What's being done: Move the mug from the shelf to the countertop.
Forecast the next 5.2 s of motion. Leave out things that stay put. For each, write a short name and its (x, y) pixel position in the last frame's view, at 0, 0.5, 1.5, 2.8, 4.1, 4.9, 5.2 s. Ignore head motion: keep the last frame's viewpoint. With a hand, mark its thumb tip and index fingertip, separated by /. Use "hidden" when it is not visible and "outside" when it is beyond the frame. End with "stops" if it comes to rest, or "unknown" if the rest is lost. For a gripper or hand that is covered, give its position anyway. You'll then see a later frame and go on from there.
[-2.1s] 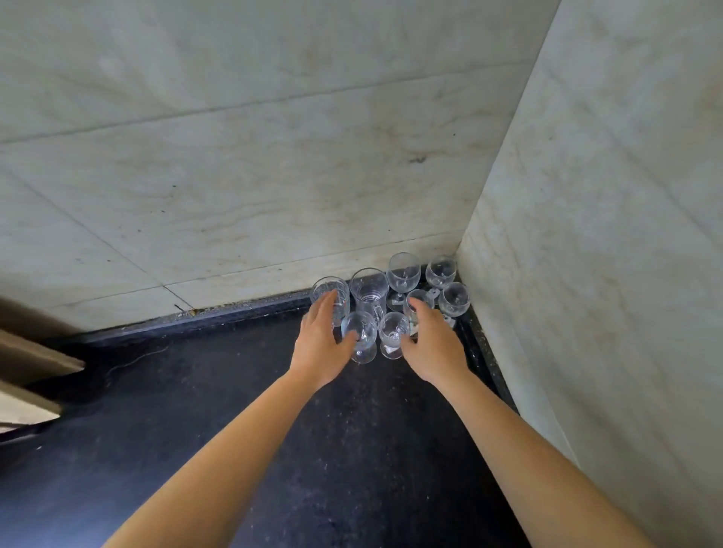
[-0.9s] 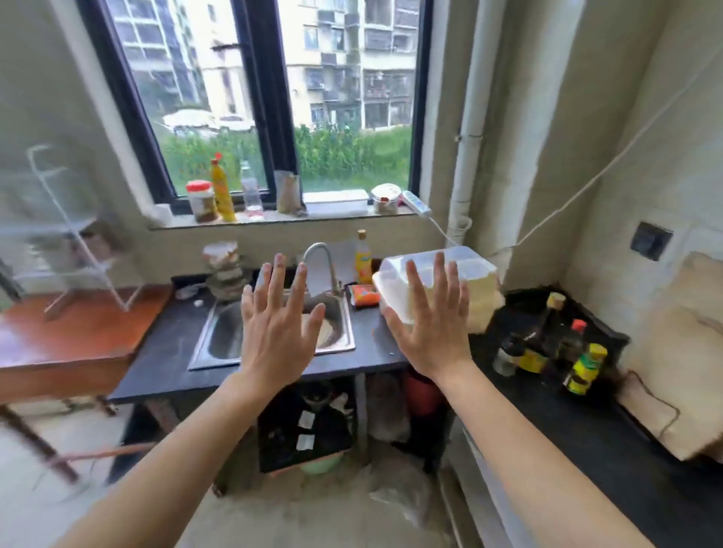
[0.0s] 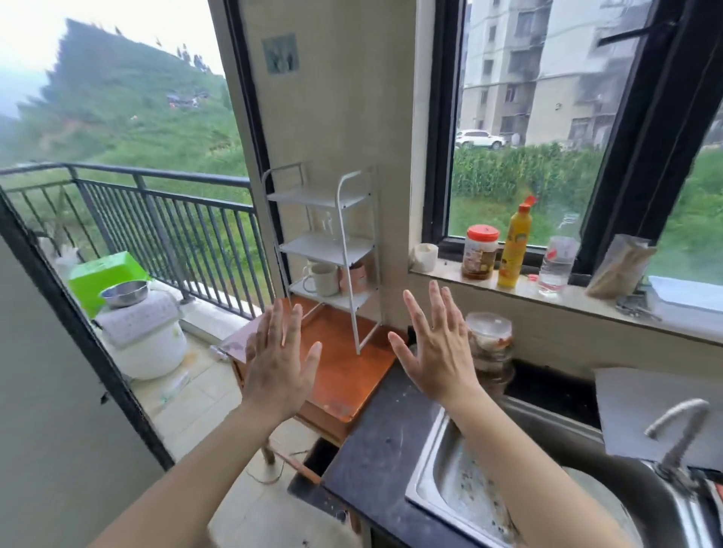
white mug: (323, 278) (323, 278) (312, 272) (352, 327) hidden hidden hidden
pink mug: (354, 277) (354, 277) (337, 279) (378, 349) hidden hidden hidden
left hand: (314, 342)/(294, 302) (291, 294)/(276, 273) (309, 275)/(306, 287) (341, 338)/(336, 350) unknown
right hand: (393, 334)/(410, 291) (332, 296)/(342, 269) (329, 288)/(345, 275) (375, 362)/(360, 367) unknown

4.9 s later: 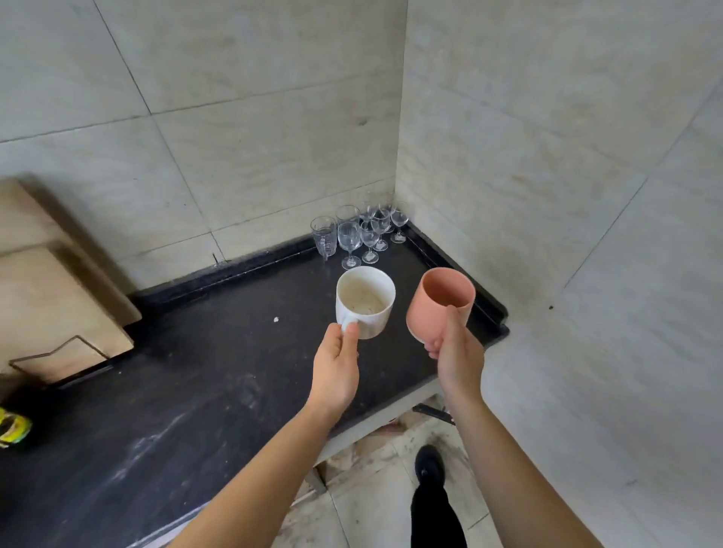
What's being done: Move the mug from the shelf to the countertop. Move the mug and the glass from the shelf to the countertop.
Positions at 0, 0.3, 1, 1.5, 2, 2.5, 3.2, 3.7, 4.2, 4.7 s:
white mug: (365, 302) (377, 262) (384, 262) stops
pink mug: (441, 305) (430, 265) (418, 243) (409, 235) (415, 244) (411, 223) hidden hidden hidden hidden
left hand: (350, 322)/(356, 341) (376, 273)/(382, 288) (386, 270)/(392, 283) (388, 268)/(394, 281) (359, 249)/(351, 255) (344, 229)/(333, 234) outside unknown
right hand: (455, 310)/(436, 330) (441, 261)/(427, 282) (422, 249)/(415, 266) (416, 245)/(407, 255) (419, 254)/(413, 266) (403, 218)/(406, 212) outside unknown

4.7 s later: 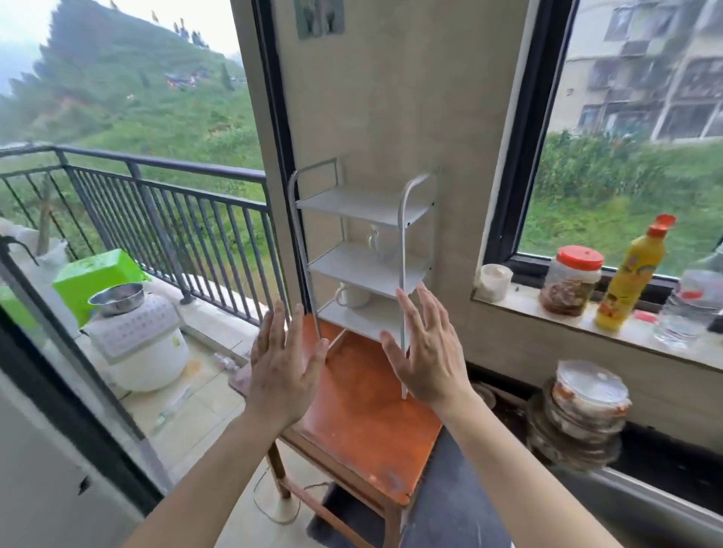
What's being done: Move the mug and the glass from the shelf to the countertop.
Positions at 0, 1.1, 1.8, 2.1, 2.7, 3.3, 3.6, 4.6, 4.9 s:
white mug: (355, 295) (345, 294) (322, 302) (297, 309) (365, 374) hidden hidden hidden hidden
ribbed clear glass mug: (384, 241) (384, 241) (363, 241) (346, 276) (436, 438) hidden hidden hidden hidden
left hand: (321, 340)/(296, 302) (349, 295)/(344, 293) (315, 311)/(318, 324) (292, 320)/(297, 332) (350, 389)/(351, 410) unknown
right hand: (384, 331)/(401, 289) (366, 277)/(385, 256) (358, 240)/(353, 252) (345, 290)/(331, 307) (431, 468)/(398, 486) unknown

